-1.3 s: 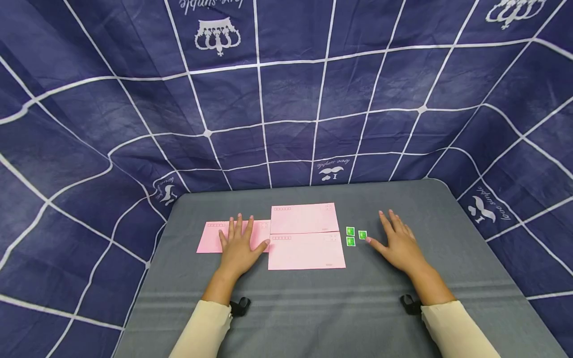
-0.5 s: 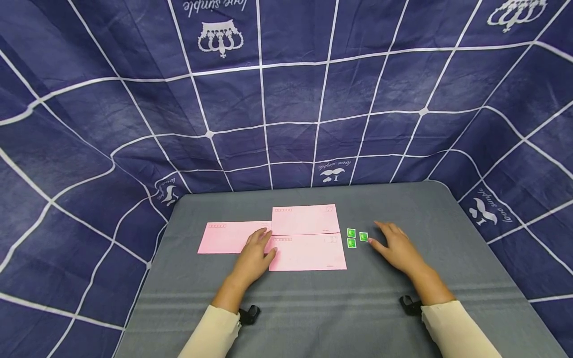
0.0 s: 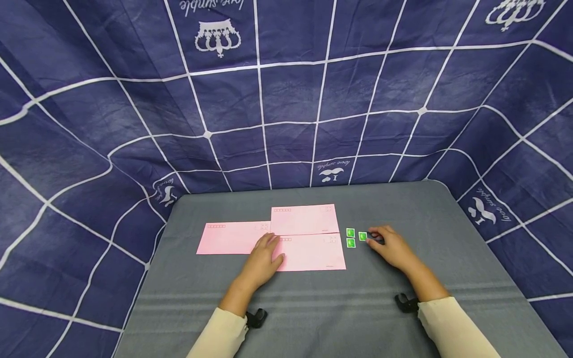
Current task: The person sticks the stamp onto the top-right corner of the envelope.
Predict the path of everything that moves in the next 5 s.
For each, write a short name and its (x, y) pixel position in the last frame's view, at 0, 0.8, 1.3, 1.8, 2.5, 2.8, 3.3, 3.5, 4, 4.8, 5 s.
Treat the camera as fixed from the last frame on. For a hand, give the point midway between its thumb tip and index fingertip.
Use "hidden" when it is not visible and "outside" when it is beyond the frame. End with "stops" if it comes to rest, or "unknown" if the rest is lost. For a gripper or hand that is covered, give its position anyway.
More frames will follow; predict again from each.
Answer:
left hand: (278, 248) (286, 255) stops

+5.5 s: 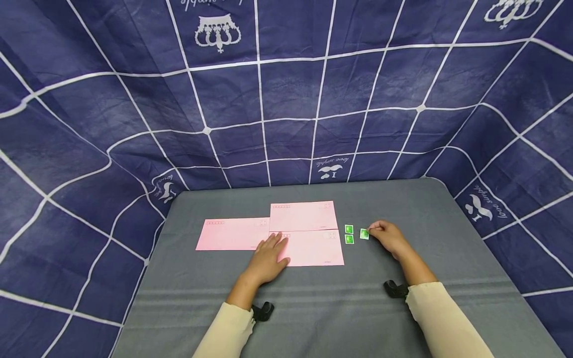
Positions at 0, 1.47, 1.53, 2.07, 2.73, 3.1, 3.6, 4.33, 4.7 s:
green postage stamp: (364, 234) (360, 232) (360, 232) (355, 231) (348, 233) (343, 233) (337, 235) (330, 235) (328, 235)
right hand: (368, 233) (365, 230) (365, 230) (360, 230) (353, 232) (348, 232) (341, 234) (335, 234) (332, 234)

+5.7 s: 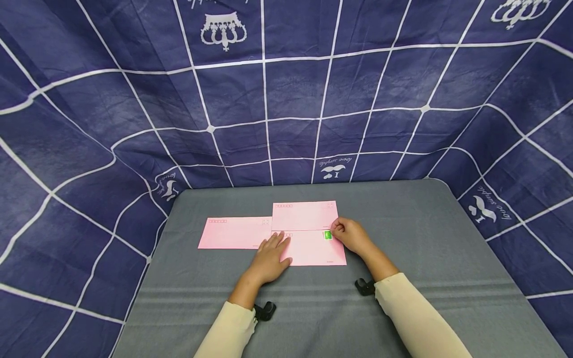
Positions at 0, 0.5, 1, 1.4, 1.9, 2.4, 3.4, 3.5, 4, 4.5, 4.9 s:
right hand: (331, 233) (331, 234) (331, 234) (330, 234) (330, 233) (335, 228) (340, 224) (342, 223) (349, 221) (353, 225) (355, 227)

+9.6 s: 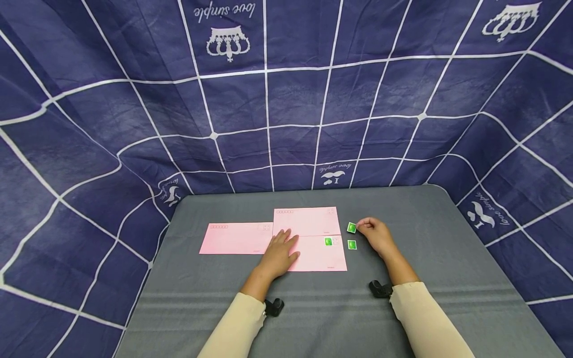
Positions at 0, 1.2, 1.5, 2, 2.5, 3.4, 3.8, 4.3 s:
green postage stamp: (352, 228) (345, 220) (343, 218) (340, 217) (336, 216) (330, 214) (329, 213) (326, 212)
right hand: (357, 227) (351, 220) (348, 218) (345, 216) (341, 215) (335, 212) (333, 211) (330, 211)

